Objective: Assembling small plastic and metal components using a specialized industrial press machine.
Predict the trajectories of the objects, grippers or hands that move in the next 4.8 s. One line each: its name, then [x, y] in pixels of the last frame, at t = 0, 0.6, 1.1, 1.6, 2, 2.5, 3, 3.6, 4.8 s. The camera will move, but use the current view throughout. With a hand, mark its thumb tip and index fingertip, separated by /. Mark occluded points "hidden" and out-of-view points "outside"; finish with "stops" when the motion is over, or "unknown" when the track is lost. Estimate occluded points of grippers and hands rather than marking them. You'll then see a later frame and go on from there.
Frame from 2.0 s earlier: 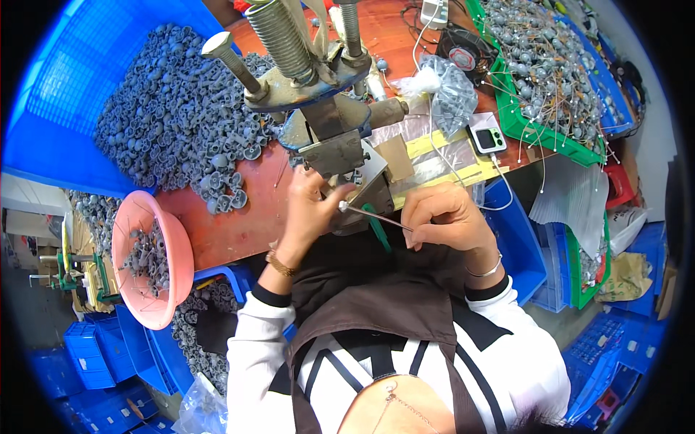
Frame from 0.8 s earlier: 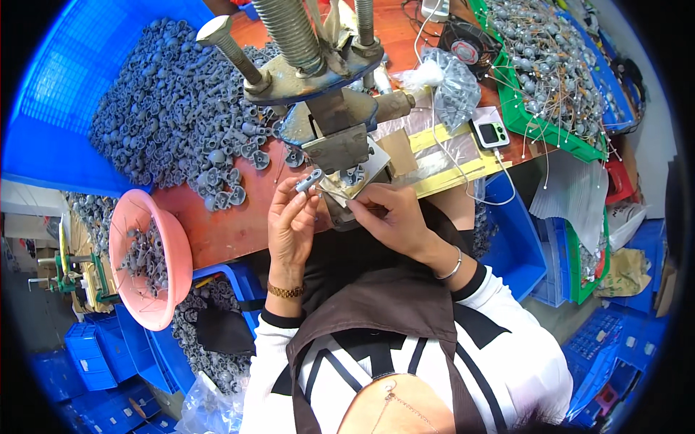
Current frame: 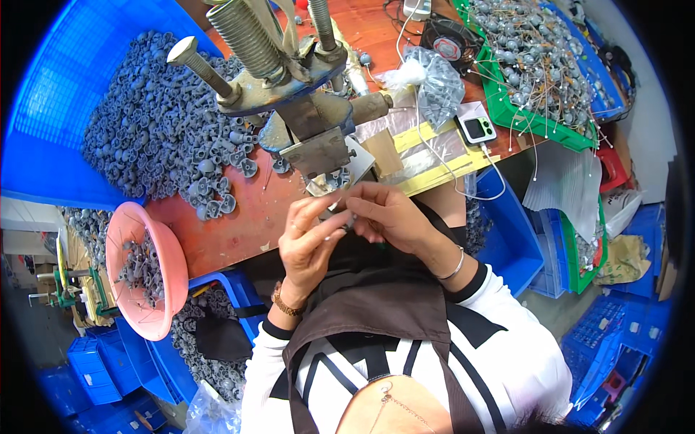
press lever with red knob: [350, 63] [350, 63] [350, 63] [483, 260] [350, 55] stops
thin wire with gray ball: [343, 215] [332, 195] [329, 190] [349, 190] [347, 224] hidden hidden hidden hidden
gray plastic socket piece: [331, 215] [331, 190] [332, 186] [349, 189] [295, 240] hidden hidden hidden hidden
gray plastic cap: [341, 177] [342, 179] [343, 180] [360, 184] [309, 236] hidden hidden hidden hidden
thin wire with gray ball: hidden hidden hidden hidden hidden [390, 61] [448, 78] [454, 181] [324, 198]
gray plastic cap: hidden hidden hidden hidden hidden hidden [244, 170] [342, 176] [341, 178]
left hand: [336, 225]/[338, 210] [332, 204]/[324, 192] [337, 196]/[336, 184] [345, 206]/[336, 191] [254, 261]/[276, 259] [223, 195]/[216, 187] [246, 179]/[242, 169] [335, 182]/[321, 175] [285, 200]/[283, 185]
right hand: [355, 201]/[353, 210] [343, 193]/[346, 191] [382, 91]/[373, 87] [442, 228]/[465, 206] [371, 92]/[373, 91] [394, 46]/[394, 60] [462, 66]/[447, 59] [435, 179]/[431, 186] [340, 206]/[345, 204]

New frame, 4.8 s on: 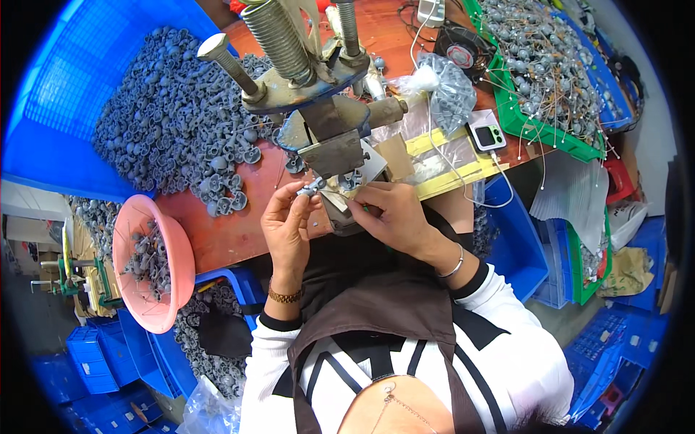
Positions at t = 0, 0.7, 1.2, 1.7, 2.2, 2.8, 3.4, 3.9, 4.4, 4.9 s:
press lever with red knob: [367, 72] [367, 72] [367, 72] [367, 72] [367, 72] [367, 72] [475, 129] [367, 64] stops
thin wire with gray ball: [341, 195] [343, 209] [333, 208] [310, 205] [350, 201] [344, 186] [348, 190] [372, 228] [117, 267] hidden
gray plastic cap: [350, 180] [350, 180] [350, 180] [350, 180] [350, 180] [358, 175] [363, 182] [370, 221] [108, 263] hidden
gray plastic socket piece: [312, 188] [350, 201] [341, 211] [363, 197] [350, 200] [347, 182] [353, 187] [363, 223] [110, 264] hidden
left hand: [302, 196]/[301, 182] [343, 210]/[345, 197] [301, 203]/[319, 192] [260, 213]/[257, 192] [355, 208]/[349, 194] [352, 189]/[345, 178] [356, 199]/[348, 188] [349, 236]/[361, 244] [123, 261]/[126, 243] [261, 161]/[251, 152]
right hand: [356, 204]/[361, 203] [361, 204]/[365, 214] [358, 210]/[348, 199] [365, 204]/[355, 195] [365, 207]/[360, 190] [368, 193]/[373, 188] [430, 142]/[438, 98] [412, 79]/[410, 80] [361, 130]/[361, 115] [424, 140]/[424, 144]

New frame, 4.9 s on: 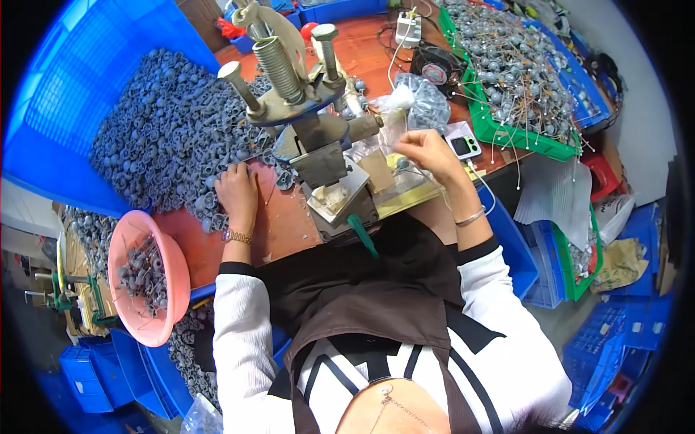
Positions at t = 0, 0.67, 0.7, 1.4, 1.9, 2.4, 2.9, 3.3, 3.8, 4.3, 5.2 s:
press lever with red knob: [346, 85] [346, 85] [346, 85] [346, 85] [346, 85] [346, 85] [346, 85] [346, 85] [346, 85] [346, 85] [425, 202]
thin wire with gray ball: [397, 152] [401, 149] [402, 149] [383, 183] [335, 198] [322, 209] [325, 213] [324, 216] [333, 220] [331, 198] [322, 200]
gray plastic socket piece: hidden hidden hidden [234, 150] [254, 173] [233, 199] [279, 207] [314, 205] [340, 210] [334, 193] [325, 196]
left hand: [255, 173]/[246, 165] [337, 193]/[337, 183] [337, 192]/[338, 182] [235, 151]/[234, 137] [262, 177]/[256, 166] [237, 208]/[230, 197] [267, 213]/[268, 208] [301, 207]/[303, 207] [331, 219]/[326, 204] [337, 204]/[331, 191] [332, 200]/[325, 190]
right hand: [397, 146]/[397, 150] [436, 126]/[426, 141] [434, 132]/[426, 152] [384, 185]/[384, 192] [347, 200]/[347, 199] [327, 212]/[333, 211] [333, 214]/[347, 217] [331, 228]/[349, 229] [346, 195]/[342, 201] [339, 191]/[338, 183] [371, 178]/[378, 177]

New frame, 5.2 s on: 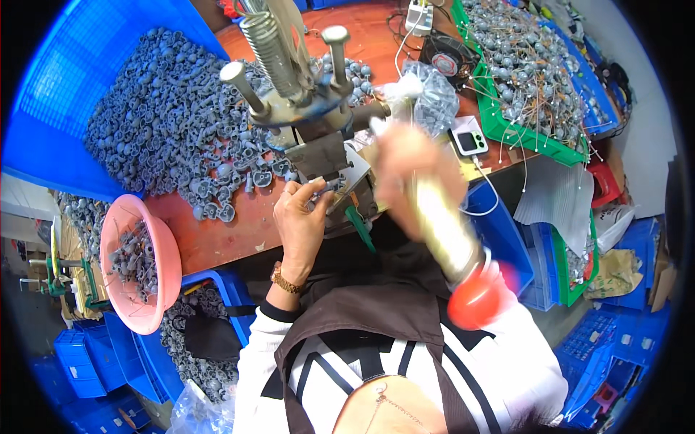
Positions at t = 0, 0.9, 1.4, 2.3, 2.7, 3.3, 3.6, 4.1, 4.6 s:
press lever with red knob: [437, 215] [357, 75] hidden hidden hidden hidden hidden hidden hidden
thin wire with gray ball: hidden hidden [413, 95] [325, 207] [288, 245] [297, 218] [299, 224] [299, 227] [325, 219]
gray plastic socket piece: hidden hidden hidden hidden [237, 227] [278, 216] [286, 219] [297, 225] [341, 215]
left hand: [330, 196]/[324, 184] [168, 215]/[163, 206] [266, 181]/[262, 172] [244, 174]/[235, 164] [245, 225]/[240, 218] [279, 225]/[274, 207] [286, 229]/[280, 212] [294, 233]/[286, 215] [289, 230]/[294, 224]
right hand: [377, 183]/[384, 181] [359, 135]/[361, 124] [415, 75]/[404, 71] [363, 234]/[349, 235] [303, 254]/[303, 253] [310, 222]/[320, 227] [311, 228]/[322, 234] [314, 228]/[319, 234] [347, 196]/[347, 197]

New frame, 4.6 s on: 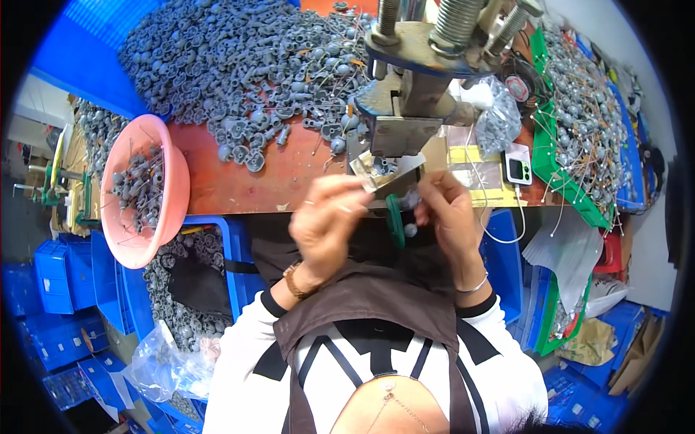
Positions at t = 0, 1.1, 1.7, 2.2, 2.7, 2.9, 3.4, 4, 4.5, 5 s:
press lever with red knob: hidden [458, 32] [465, 52] hidden hidden hidden hidden hidden hidden hidden
thin wire with gray ball: [400, 202] [389, 173] [404, 217] hidden hidden hidden hidden hidden hidden hidden
gray plastic cap: [384, 165] [393, 166] [387, 212] hidden hidden hidden hidden hidden hidden hidden
gray plastic socket piece: [410, 201] [391, 170] [394, 214] hidden hidden hidden hidden hidden hidden hidden
thin wire with gray ball: hidden hidden hidden [496, 103] [528, 120] [521, 128] [512, 132] [446, 229] hidden hidden
gray plastic cap: hidden hidden hidden hidden [272, 111] [265, 112] [281, 131] [392, 178] stops
left hand: [362, 202]/[368, 197] [391, 178]/[391, 166] [380, 207]/[387, 228] [208, 136]/[215, 127] [280, 113]/[277, 101] [281, 114]/[273, 101] [303, 133]/[292, 115] [328, 229]/[314, 188] [128, 258]/[127, 261] [129, 274]/[130, 271]
right hand: [424, 184]/[422, 185] [479, 29]/[473, 10] [477, 121]/[472, 107] [508, 101]/[500, 91] [549, 125]/[533, 111] [544, 129]/[530, 116] [529, 137]/[513, 126] [506, 225]/[474, 206] [537, 339]/[538, 316] [431, 377]/[424, 346]

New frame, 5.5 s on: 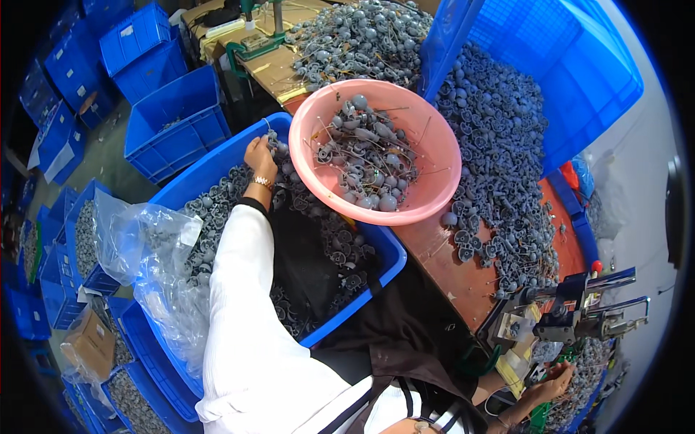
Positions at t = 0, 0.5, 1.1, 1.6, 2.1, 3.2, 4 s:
thin wire with gray ball: hidden hidden [564, 367] [562, 361] [562, 363] [568, 363] [555, 336]
assembled gray part with wire: [271, 138] [284, 114] [381, 61] [384, 91] [418, 90] hidden hidden
left hand: [267, 134]/[265, 135] [272, 105]/[279, 109] [370, 40]/[368, 51] [373, 88]/[368, 85] [386, 66]/[382, 68] [536, 252]/[538, 248] [550, 326]/[555, 319]
right hand: [575, 371]/[571, 362] [578, 367]/[571, 361] [582, 365]/[577, 360] [581, 359]/[577, 354] [582, 359]/[578, 355] [572, 358]/[570, 359] [556, 344]/[556, 344]

